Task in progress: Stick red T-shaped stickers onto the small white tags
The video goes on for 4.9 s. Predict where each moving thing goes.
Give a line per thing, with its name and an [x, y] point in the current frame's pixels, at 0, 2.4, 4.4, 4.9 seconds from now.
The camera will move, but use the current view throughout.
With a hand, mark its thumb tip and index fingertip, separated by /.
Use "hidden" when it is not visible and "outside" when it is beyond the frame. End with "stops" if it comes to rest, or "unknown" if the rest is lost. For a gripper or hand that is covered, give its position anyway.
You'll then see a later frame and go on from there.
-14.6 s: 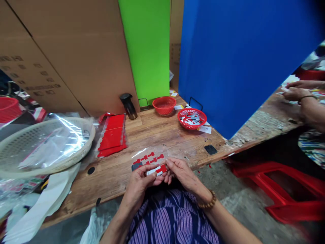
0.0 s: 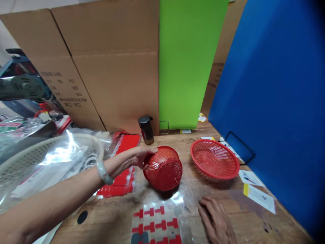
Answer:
small red plastic basket: [163, 169] [25, 118] stops
pile of small white tags: hidden [153, 164] [163, 165] [163, 165]
left hand: [160, 151]/[155, 156] [88, 115]/[85, 112] unknown
right hand: [203, 210]/[200, 204] [162, 152]/[160, 146] unknown

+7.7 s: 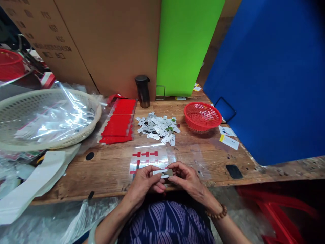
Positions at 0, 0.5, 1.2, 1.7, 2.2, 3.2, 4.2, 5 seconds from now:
small white tag: [160, 174] [161, 174] [157, 162] [160, 163] [161, 164] [166, 164] [166, 176] [166, 178]
red T-shaped sticker: [165, 168] [165, 168] [165, 168] [171, 167] [172, 168] [188, 162] [179, 174] [180, 175]
left hand: [165, 173]/[162, 172] [166, 173]/[162, 173] [161, 160]/[157, 161] [164, 163]/[160, 161] [165, 163]/[160, 160] [168, 164]/[165, 160] [173, 180]/[169, 172] [173, 178]/[169, 173]
right hand: [169, 178]/[168, 170] [169, 177]/[166, 172] [187, 164]/[184, 162] [177, 170]/[175, 173] [176, 171]/[173, 172] [189, 166]/[189, 167] [178, 176]/[178, 178] [177, 177]/[178, 179]

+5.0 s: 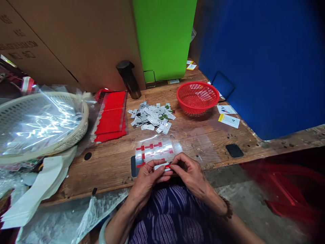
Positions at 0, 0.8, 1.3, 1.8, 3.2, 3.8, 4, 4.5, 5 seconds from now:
left hand: [168, 167]/[165, 162] [166, 164]/[161, 159] [164, 165]/[160, 160] [164, 166]/[161, 161] [161, 166]/[159, 161] [162, 165]/[159, 160] [163, 164]/[159, 160] [168, 165]/[166, 162] [168, 171]/[172, 160]
right hand: [173, 165]/[174, 167] [171, 164]/[171, 167] [172, 162]/[171, 165] [171, 163]/[170, 165] [171, 156]/[169, 164] [164, 163]/[165, 164] [165, 165]/[166, 163] [166, 170]/[171, 167] [189, 105]/[187, 109]

